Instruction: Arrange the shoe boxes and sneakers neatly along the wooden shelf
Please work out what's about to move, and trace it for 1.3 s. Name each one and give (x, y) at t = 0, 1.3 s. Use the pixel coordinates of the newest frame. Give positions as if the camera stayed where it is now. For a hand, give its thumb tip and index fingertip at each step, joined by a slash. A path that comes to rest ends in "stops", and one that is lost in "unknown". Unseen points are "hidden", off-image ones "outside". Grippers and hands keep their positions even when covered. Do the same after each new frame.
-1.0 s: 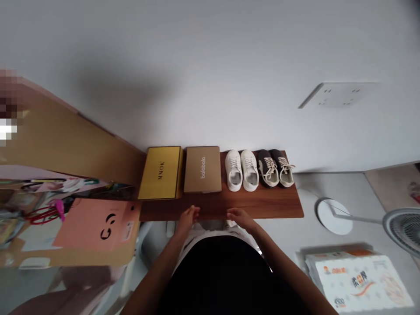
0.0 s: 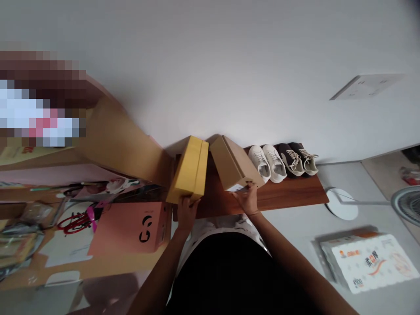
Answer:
left hand: (197, 201)/(190, 200) (274, 175)/(273, 175)
right hand: (234, 190)/(244, 183) (272, 175)/(269, 174)

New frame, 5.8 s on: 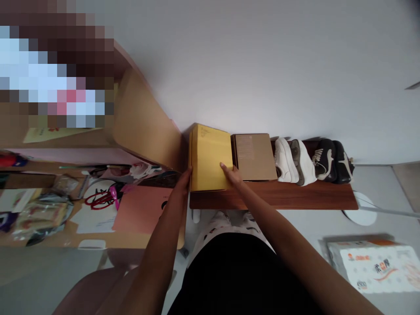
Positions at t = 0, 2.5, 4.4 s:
left hand: (193, 166)/(199, 169) (198, 168)/(192, 166) (243, 160)/(238, 161)
right hand: (221, 165)/(224, 166) (219, 171)/(220, 168) (265, 159)/(267, 159)

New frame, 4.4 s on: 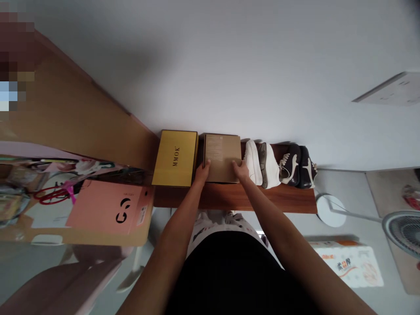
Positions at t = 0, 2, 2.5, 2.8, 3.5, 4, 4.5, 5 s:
left hand: (209, 161)/(208, 162) (212, 169)/(209, 168) (212, 174)/(207, 171) (210, 173)/(203, 168) (210, 171)/(203, 165) (226, 173)/(218, 164) unknown
right hand: (233, 162)/(236, 161) (238, 174)/(235, 165) (239, 176)/(240, 169) (234, 174)/(234, 168) (231, 171)/(230, 168) (250, 175)/(249, 172) (271, 185)/(276, 177) (266, 184)/(273, 183)

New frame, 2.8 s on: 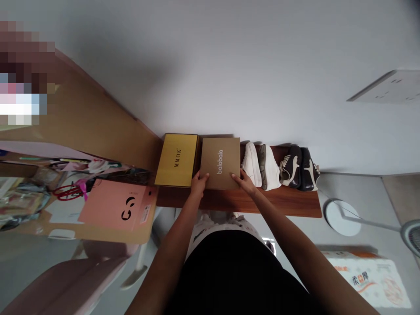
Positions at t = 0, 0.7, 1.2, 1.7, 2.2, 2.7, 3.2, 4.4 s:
left hand: (209, 174)/(203, 169) (210, 172)/(203, 167) (225, 174)/(217, 165) unknown
right hand: (232, 175)/(233, 169) (230, 173)/(230, 169) (249, 176)/(249, 173) (271, 186)/(277, 179) (266, 186)/(273, 185) (267, 188)/(271, 186) (262, 185)/(263, 181) (265, 185)/(265, 179)

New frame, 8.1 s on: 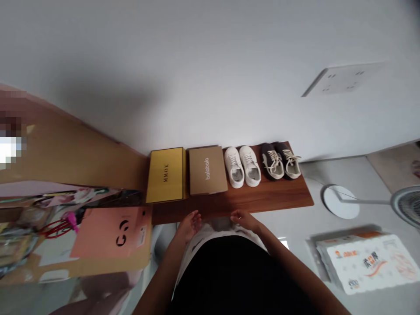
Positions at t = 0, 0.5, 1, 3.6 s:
yellow shoe box: (166, 174) (167, 176) (166, 175) (178, 170)
black sneaker with cream laces: (272, 161) (272, 161) (272, 161) (282, 159)
left hand: (195, 211)/(197, 215) (163, 196)/(163, 198) (170, 206)/(171, 204) (276, 179)/(270, 172)
right hand: (228, 216)/(232, 216) (217, 186)/(217, 190) (201, 199)/(201, 195) (306, 173)/(307, 176)

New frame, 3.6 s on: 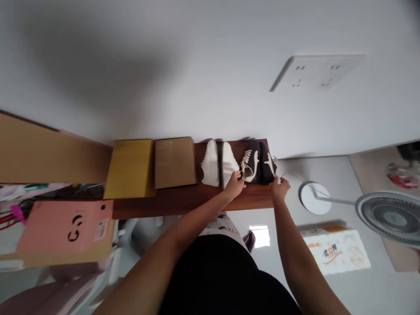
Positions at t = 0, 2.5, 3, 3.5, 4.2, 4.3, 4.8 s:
yellow shoe box: (131, 168) (127, 170) (114, 173) (103, 173) (88, 175) (89, 176) (95, 176)
black sneaker with cream laces: (251, 162) (227, 168) stops
black sneaker with cream laces: (267, 164) (239, 172) stops
right hand: (276, 177)/(279, 179) (144, 175)/(153, 174) (129, 179)/(142, 176) (123, 183)/(144, 172) (107, 187)/(128, 172) (108, 186)/(128, 173) (111, 184)/(128, 173)

